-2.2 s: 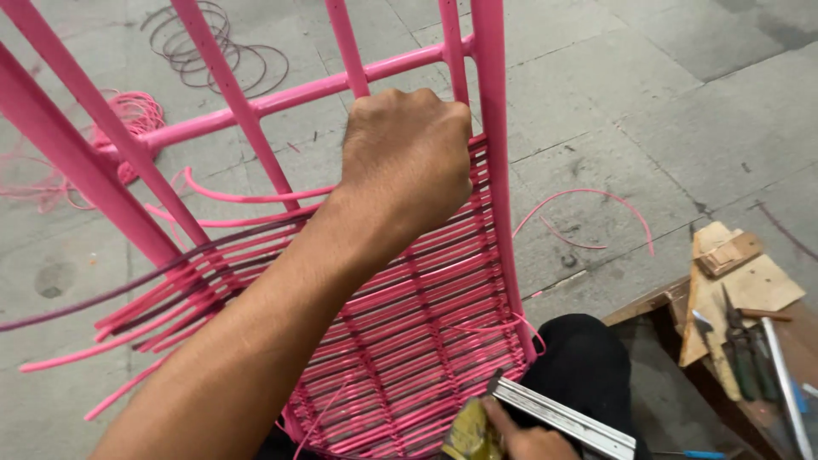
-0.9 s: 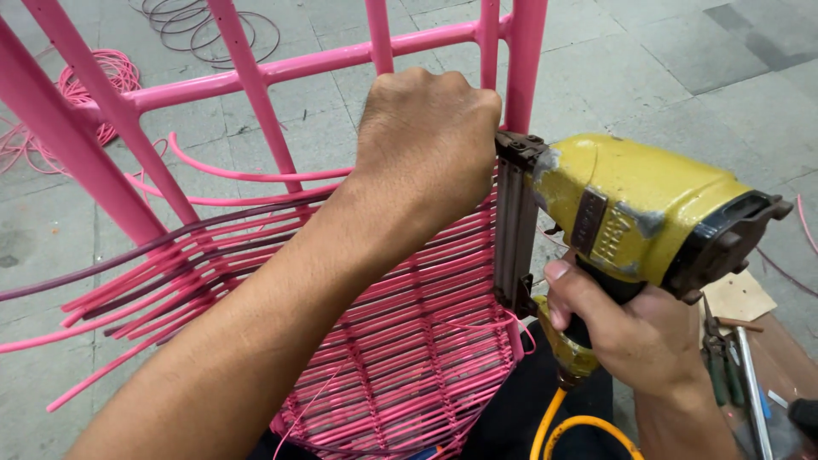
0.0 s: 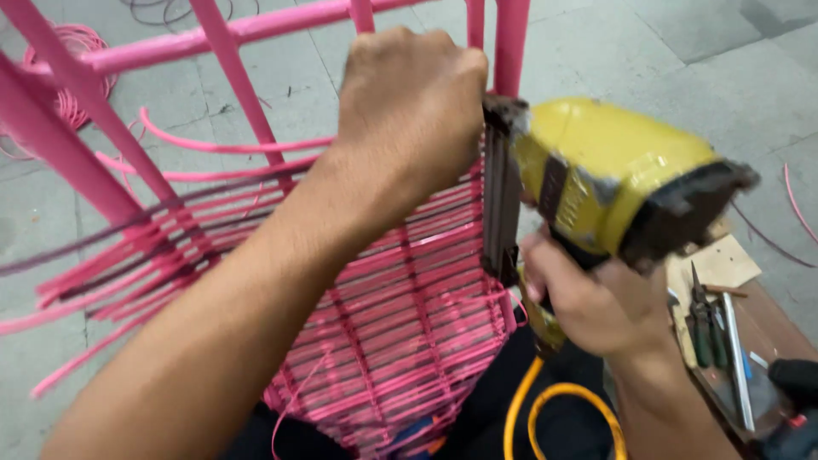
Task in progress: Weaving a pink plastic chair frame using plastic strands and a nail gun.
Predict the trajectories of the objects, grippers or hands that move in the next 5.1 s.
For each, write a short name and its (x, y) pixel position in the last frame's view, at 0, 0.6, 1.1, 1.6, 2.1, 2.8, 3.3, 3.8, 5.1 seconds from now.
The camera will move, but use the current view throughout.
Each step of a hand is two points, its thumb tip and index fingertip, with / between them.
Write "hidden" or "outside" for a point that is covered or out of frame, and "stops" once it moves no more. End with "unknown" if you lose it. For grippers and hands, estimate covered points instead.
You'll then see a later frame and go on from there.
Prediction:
yellow pneumatic nail gun: (594, 204) (465, 402) (501, 441) (501, 441) (501, 441) (501, 441) (501, 441) (476, 458) (487, 443)
pink plastic strand: (288, 147) (280, 136) (275, 153) (249, 156) (398, 134) (387, 137) (386, 114) (184, 159) (189, 132)
left hand: (461, 106)/(452, 97) (432, 114)/(436, 112) (463, 127)/(443, 120) (479, 126)/(460, 117) (384, 157)/(362, 154) (373, 144)/(353, 153) (365, 133)/(352, 138) (363, 135)/(344, 130) (372, 137)/(341, 127)
right hand: (530, 236)/(533, 238) (472, 433)/(454, 377) (545, 306)/(532, 298) (539, 112)/(539, 103) (427, 152)/(437, 146) (403, 129)/(416, 107) (407, 134)/(409, 98) outside/(456, 436) outside/(484, 398)

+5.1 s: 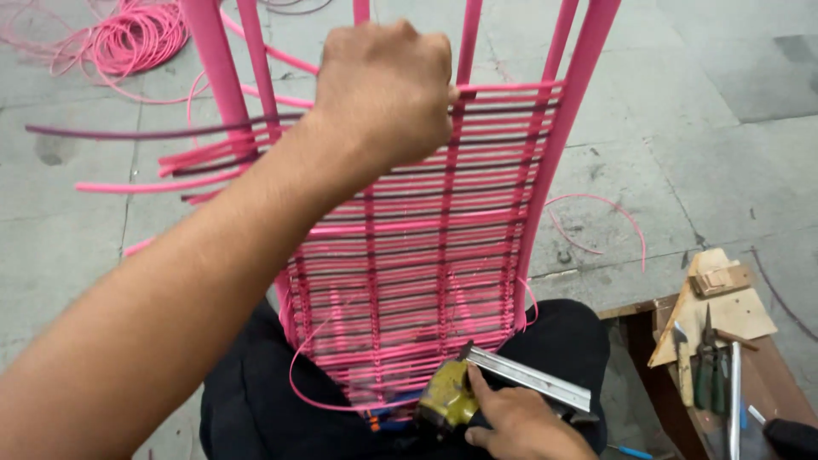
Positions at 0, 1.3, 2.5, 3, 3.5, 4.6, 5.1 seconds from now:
yellow pneumatic nail gun: (479, 396) (539, 208) (489, 389) stops
short purple strand piece: (465, 96) hidden (423, 139) (417, 143) (513, 168) (489, 366) (498, 371)
pink plastic strand: (307, 68) (304, 66) (423, 115) (408, 123) hidden (397, 84) (397, 84)
left hand: (439, 97)/(417, 85) (440, 110)/(424, 108) (409, 139)/(381, 127) (387, 138)/(379, 132) (318, 210)/(310, 180) (336, 354)/(325, 374) (207, 331)/(210, 335)
right hand: (477, 440)/(481, 364) (472, 250)/(473, 258) (503, 415)/(478, 384) (464, 247)/(459, 214) (538, 189)/(533, 194) (520, 366)/(516, 354) unknown

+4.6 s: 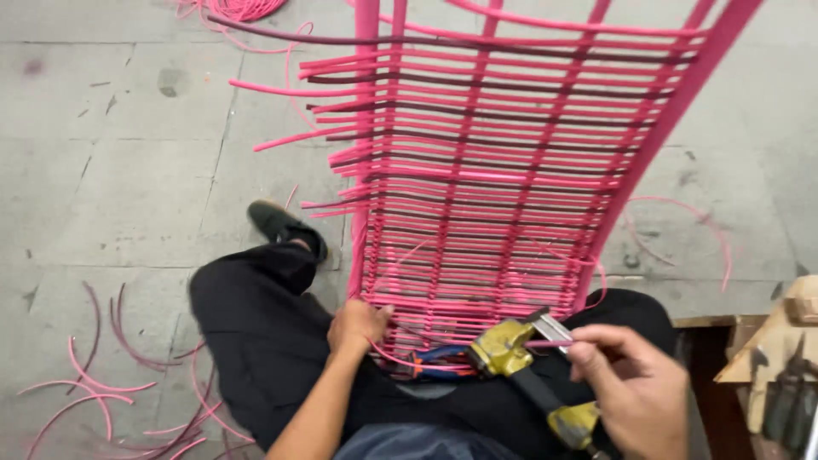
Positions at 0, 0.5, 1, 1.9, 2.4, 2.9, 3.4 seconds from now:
long purple plastic strand: hidden (285, 239) hidden hidden (489, 58) (506, 42) (518, 50)
short purple strand piece: (550, 344) (551, 358) (552, 367) (617, 297) (669, 129) (702, 118) (695, 103)
left hand: (395, 310)/(381, 326) (306, 251)/(306, 257) unknown

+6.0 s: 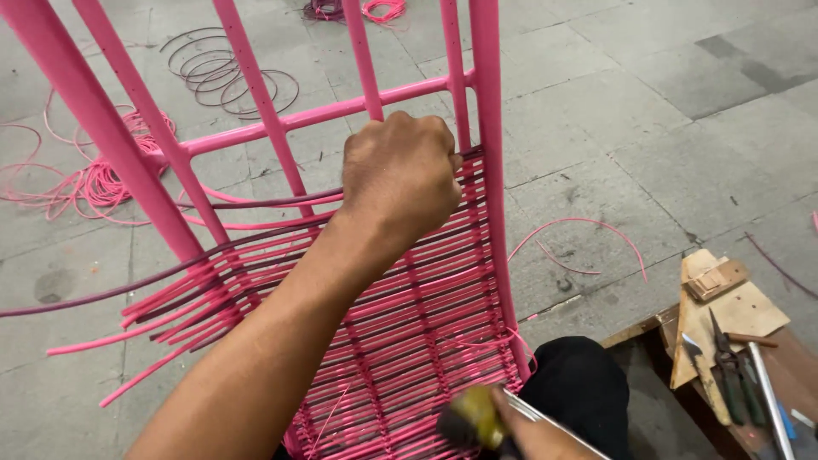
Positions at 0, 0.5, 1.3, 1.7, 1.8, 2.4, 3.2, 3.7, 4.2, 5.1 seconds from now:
yellow pneumatic nail gun: hidden (562, 241) (557, 228) (563, 223) (562, 223) (538, 215) (505, 381) (491, 451) stops
long purple plastic strand: (326, 198) (309, 195) (310, 194) (312, 192) (313, 192) (316, 187) (274, 217) (268, 222) (382, 169) (379, 165)
short purple strand piece: (470, 156) hidden hidden hidden hidden hidden (437, 178) (432, 181) (397, 204) (385, 167)
left hand: (449, 160)/(432, 176) (427, 157)/(417, 177) (439, 165)/(419, 155) (440, 163)/(418, 151) (443, 160)/(420, 153) (436, 162)/(423, 150) (416, 176)/(402, 175) (418, 181)/(406, 177) (359, 172)/(358, 167) (369, 173)/(356, 177)

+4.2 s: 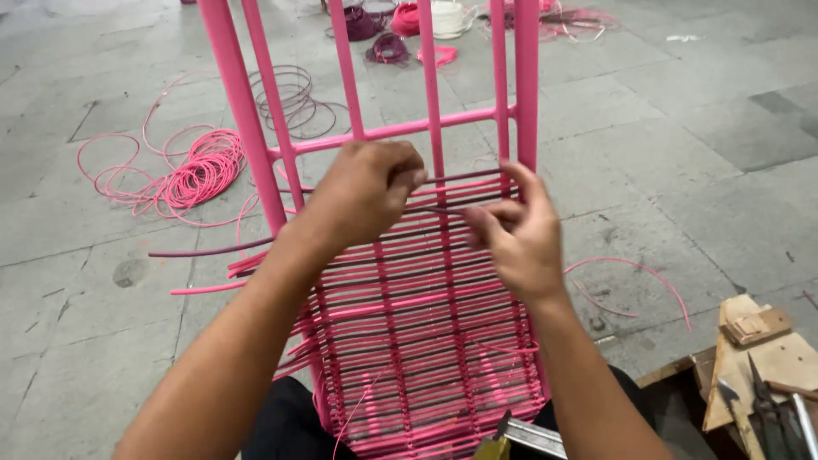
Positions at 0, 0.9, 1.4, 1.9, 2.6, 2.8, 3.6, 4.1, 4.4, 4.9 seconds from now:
yellow pneumatic nail gun: (514, 441) (514, 441) (514, 441) (514, 441) (519, 457) (503, 412) (494, 254) (485, 254) (497, 247) (497, 248)
long purple plastic strand: (441, 180) (438, 177) (318, 190) (444, 174) (445, 178) (335, 198) (333, 205) stops
short purple strand piece: (447, 211) (443, 179) (436, 176) (444, 179) (447, 183) (446, 185) hidden hidden hidden hidden
left hand: (426, 179)/(424, 176) (431, 182)/(419, 185) (431, 178)/(418, 184) (436, 180)/(420, 187) (440, 185)/(416, 193) (438, 186)/(420, 194) (415, 194)/(417, 192) stops
right hand: (480, 206)/(504, 169) (453, 178)/(457, 162) (446, 170)/(445, 161) (460, 333)/(463, 295) outside/(517, 429) (520, 451)/(519, 386) (475, 294)/(473, 258) (468, 290)/(469, 253) (477, 290)/(475, 251) (475, 293)/(476, 252)

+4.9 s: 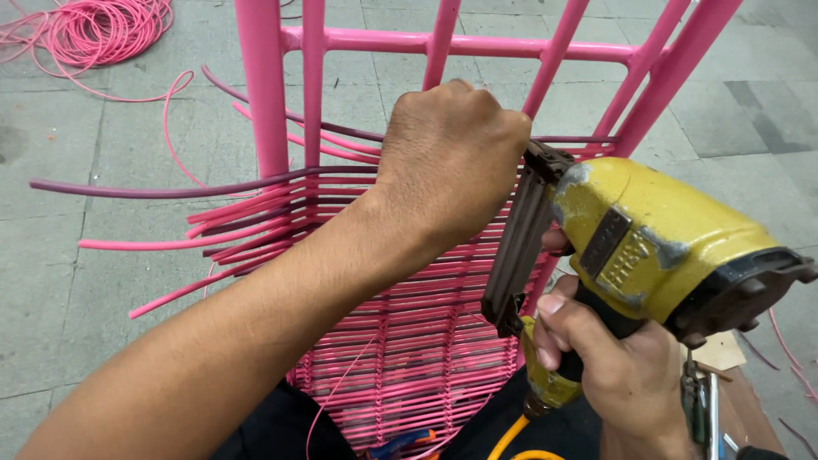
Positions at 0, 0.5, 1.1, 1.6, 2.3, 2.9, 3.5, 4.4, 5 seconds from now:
yellow pneumatic nail gun: (639, 262) (636, 257) (583, 352) outside outside outside outside hidden hidden
long purple plastic strand: (368, 135) (373, 136) (363, 115) (363, 146) (546, 155) (429, 146) (442, 152) (431, 163) (400, 185)
short purple strand piece: hidden hidden (535, 132) (529, 167) (543, 161) (452, 186) (425, 209) (448, 215) (468, 247)
pink plastic strand: (364, 148) (364, 148) (364, 148) (364, 148) (364, 148) (364, 148) (364, 148) (405, 151) (363, 217)
left hand: (495, 146)/(494, 142) (494, 143)/(493, 141) (519, 139)/(489, 137) (512, 167)/(488, 155) (489, 168)/(518, 154) (404, 196)/(413, 182) (388, 145)/(399, 137) (363, 105)/(392, 118) (404, 218)/(439, 209)
right hand: (551, 300)/(552, 242) (553, 295)/(550, 243) (540, 393)/(553, 327) outside (569, 147)/(567, 148) (478, 197)/(486, 191) (471, 183)/(463, 178) (471, 211)/(472, 204) (497, 223)/(496, 226)

